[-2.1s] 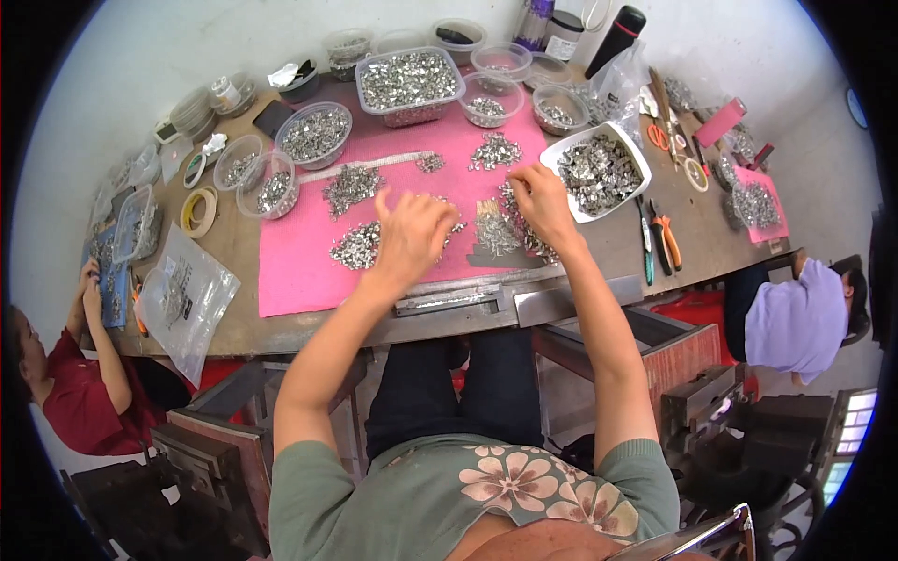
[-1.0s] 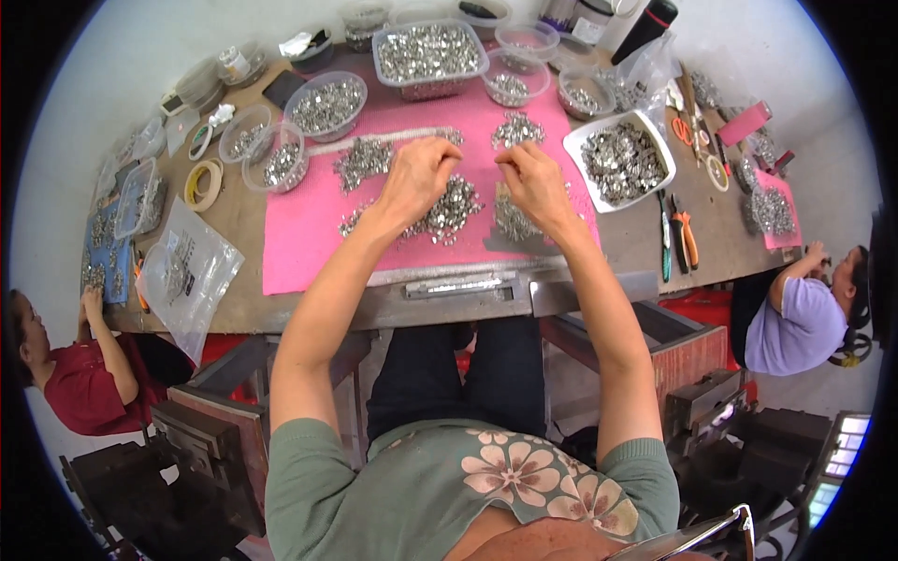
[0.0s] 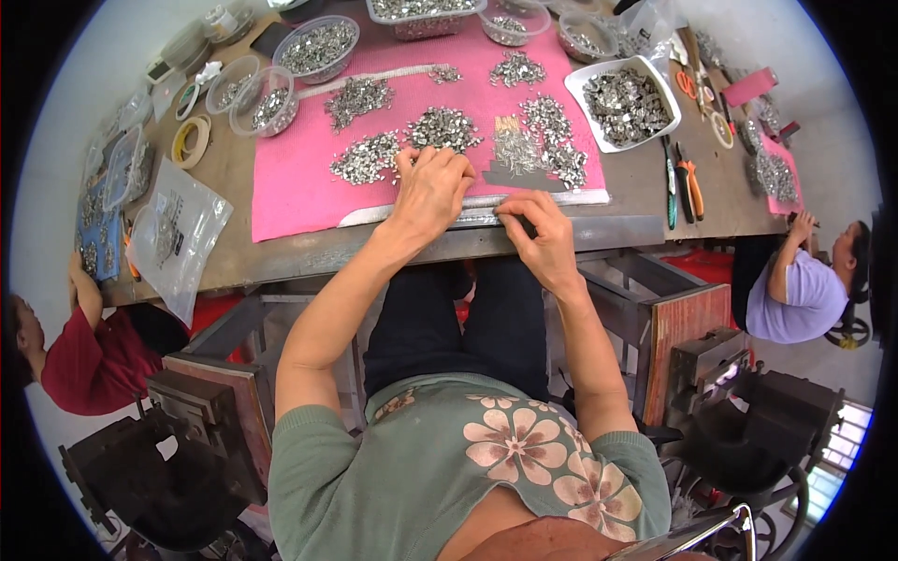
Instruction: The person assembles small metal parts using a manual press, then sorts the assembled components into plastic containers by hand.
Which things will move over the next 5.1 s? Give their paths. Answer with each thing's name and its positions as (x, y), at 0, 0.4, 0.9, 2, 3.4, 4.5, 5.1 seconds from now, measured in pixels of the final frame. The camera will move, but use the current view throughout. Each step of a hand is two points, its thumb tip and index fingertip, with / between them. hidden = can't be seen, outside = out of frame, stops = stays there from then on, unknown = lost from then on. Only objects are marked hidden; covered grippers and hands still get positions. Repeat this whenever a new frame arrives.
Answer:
left hand: (468, 180)/(466, 177) (485, 211)/(484, 206) (487, 213)/(487, 207) (439, 84)/(435, 77) (460, 169)/(459, 166) (456, 188)/(454, 185) (472, 211)/(472, 206)
right hand: (506, 218)/(505, 208) (528, 190)/(516, 175) (539, 181)/(520, 170) (467, 80)/(466, 78) (490, 132)/(495, 133) (495, 220)/(495, 212) (497, 214)/(496, 201)

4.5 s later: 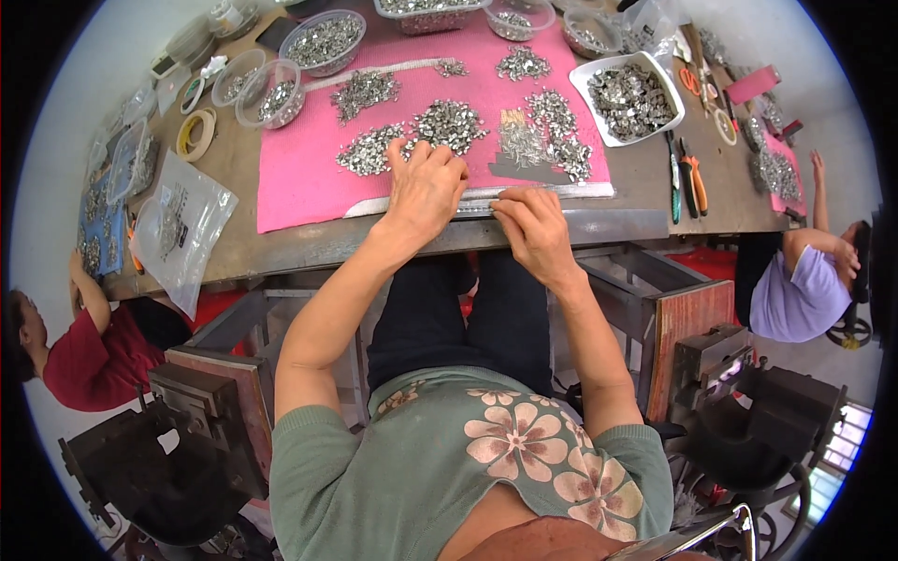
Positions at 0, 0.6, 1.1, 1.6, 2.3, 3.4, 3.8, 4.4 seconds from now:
left hand: (462, 180)/(460, 177) (478, 203)/(477, 198) (477, 205)/(478, 197) (479, 210)/(481, 202) (497, 165)/(496, 158) (463, 188)/(462, 181) (474, 202)/(474, 197) (484, 203)/(483, 198)
right hand: (501, 212)/(501, 204) (503, 206)/(502, 193) (513, 200)/(509, 190) (514, 199)/(509, 190) (518, 169)/(523, 163) (512, 204)/(517, 202) (510, 208)/(517, 203) (507, 211)/(509, 205)

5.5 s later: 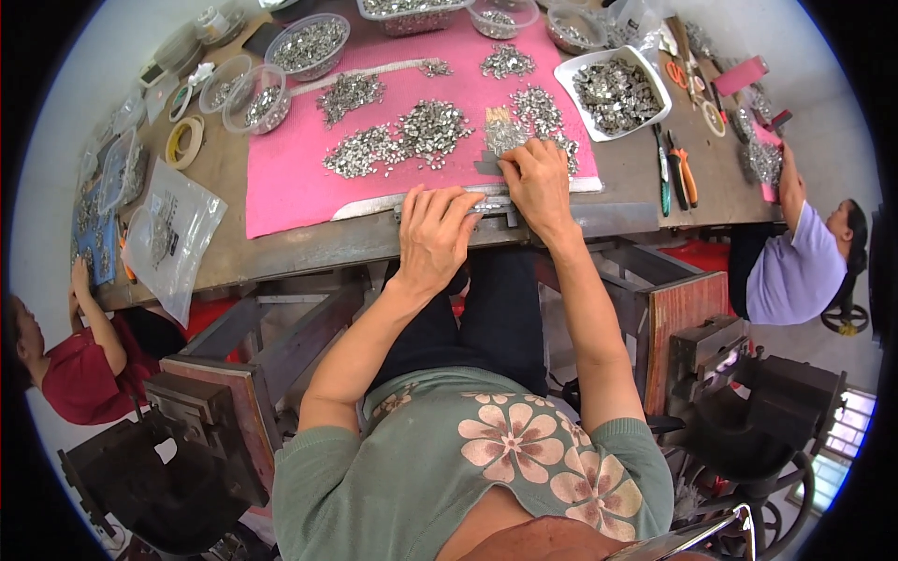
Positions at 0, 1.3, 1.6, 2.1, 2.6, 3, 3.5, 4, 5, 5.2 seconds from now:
long steel jig holding metal links: (463, 209) (454, 208) (451, 208) (456, 210) (449, 208) (422, 213) stops
left hand: (475, 216)/(476, 194) (466, 215)/(465, 187) (466, 216)/(464, 186) (470, 218)/(469, 191) (466, 216)/(465, 188) (358, 108)/(349, 92) (347, 100)/(347, 97) (427, 169)/(429, 161) (396, 189)/(393, 183) (393, 189)/(392, 182)
right hand: (502, 163)/(506, 160) (492, 203)/(491, 196) (494, 205)/(495, 195) (500, 206)/(497, 200) (499, 205)/(497, 198) (407, 106)/(408, 100) (412, 113)/(421, 110) (465, 179)/(476, 172) (451, 192)/(455, 184) (440, 208)/(441, 201)

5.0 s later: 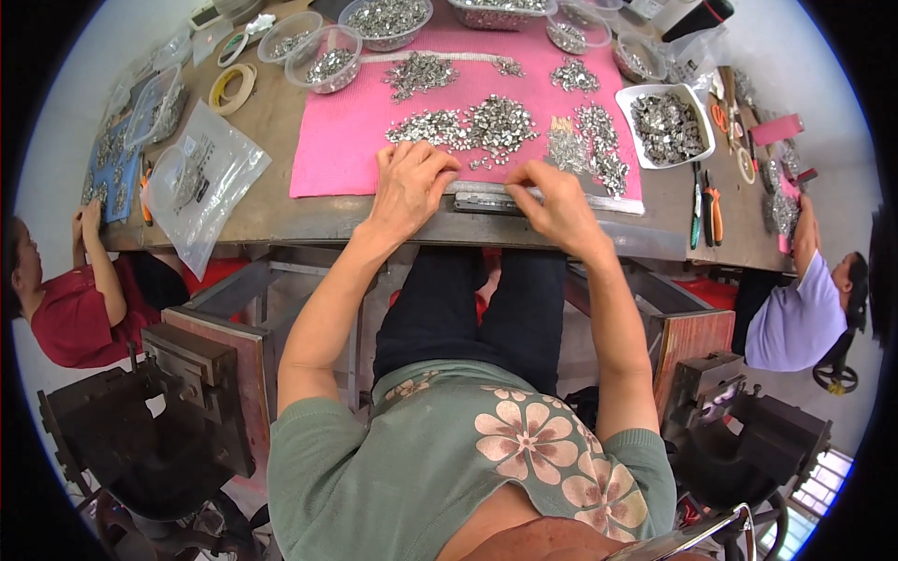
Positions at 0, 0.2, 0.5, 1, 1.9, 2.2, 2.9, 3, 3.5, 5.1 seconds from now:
left hand: (454, 175)/(452, 169) (451, 175)/(451, 167) (452, 174)/(451, 169) (470, 192)/(468, 186) (480, 195)/(474, 182) (466, 163)/(462, 155) (460, 160)/(458, 156) (460, 160)/(456, 157) (467, 174)/(467, 170) (470, 162)/(467, 156)
right hand: (510, 188)/(515, 182) (497, 203)/(500, 195) (497, 203)/(500, 197) (500, 176)/(500, 170) (496, 176)/(493, 170) (497, 176)/(493, 170) (498, 177)/(497, 172) (498, 178)/(500, 173) (508, 176)/(509, 169) (508, 174)/(511, 168)

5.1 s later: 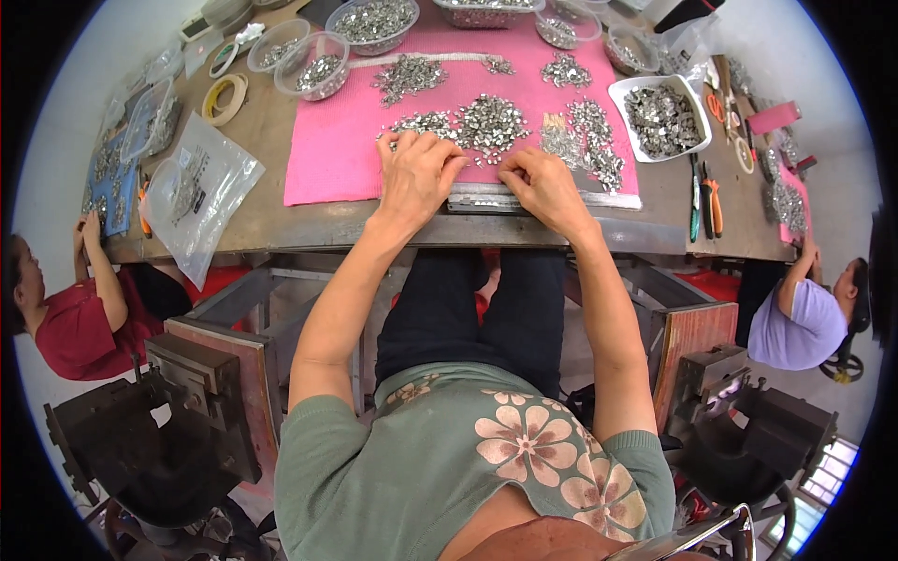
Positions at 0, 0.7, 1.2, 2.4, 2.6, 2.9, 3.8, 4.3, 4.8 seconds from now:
left hand: (462, 163)/(459, 157) (472, 164)/(472, 161) (478, 169)/(474, 164) (485, 186)/(486, 182) (491, 196)/(492, 190) (495, 204)/(496, 197) (492, 203)/(494, 196) (481, 195)/(483, 184) (467, 157)/(460, 152)
right hand: (502, 173)/(504, 166) (505, 176)/(509, 168) (534, 175)/(538, 170) (510, 202)/(515, 200) (512, 202)/(517, 199) (525, 179)/(530, 176) (515, 170)/(526, 170) (516, 200)/(521, 198) (512, 189)/(512, 184)

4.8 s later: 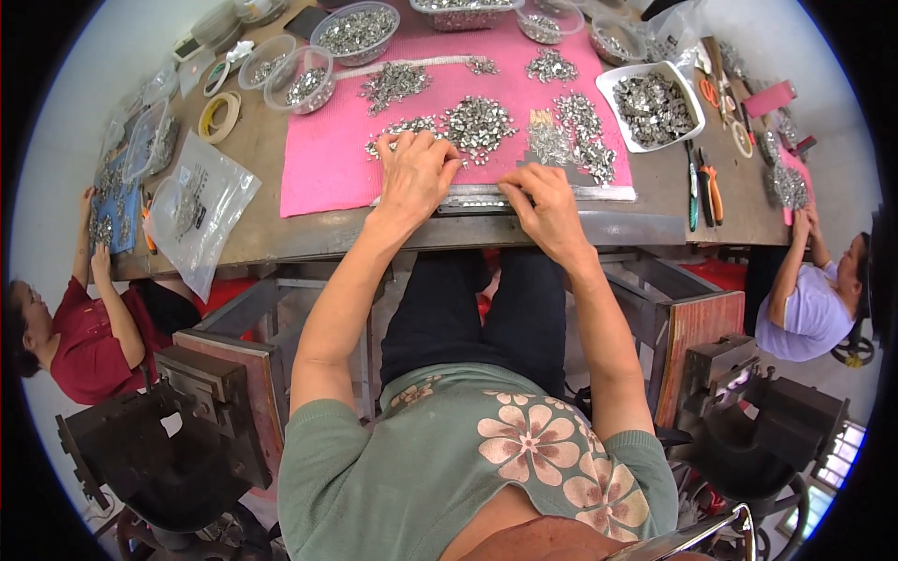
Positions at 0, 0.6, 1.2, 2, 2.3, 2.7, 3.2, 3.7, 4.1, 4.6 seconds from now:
long steel jig holding metal links: (487, 205) (487, 205) (487, 205) (487, 205) (529, 206) (512, 213) (708, 332) (738, 390) (730, 388) (743, 394)
large dark iron press handwheel: (752, 515) (752, 515) (752, 515) (752, 515) (752, 515) (752, 515) (752, 515) (752, 515) (752, 515) (736, 529)
left hand: (457, 160)/(450, 156) (455, 158)/(452, 154) (495, 199)/(495, 195) (502, 209)/(501, 199) (497, 221)/(495, 182) (438, 210)/(432, 187) (631, 266)/(644, 250) (728, 349)/(738, 349) (724, 364)/(731, 355) (683, 404)/(724, 365)
right hand: (503, 189)/(502, 184) (472, 165)/(478, 163) (518, 203)/(523, 198) (522, 208)/(522, 201) (547, 214)/(553, 191) (529, 232)/(535, 192) (660, 345)/(689, 328) (683, 383)/(696, 403) (687, 469)/(704, 477) (689, 556)/outside

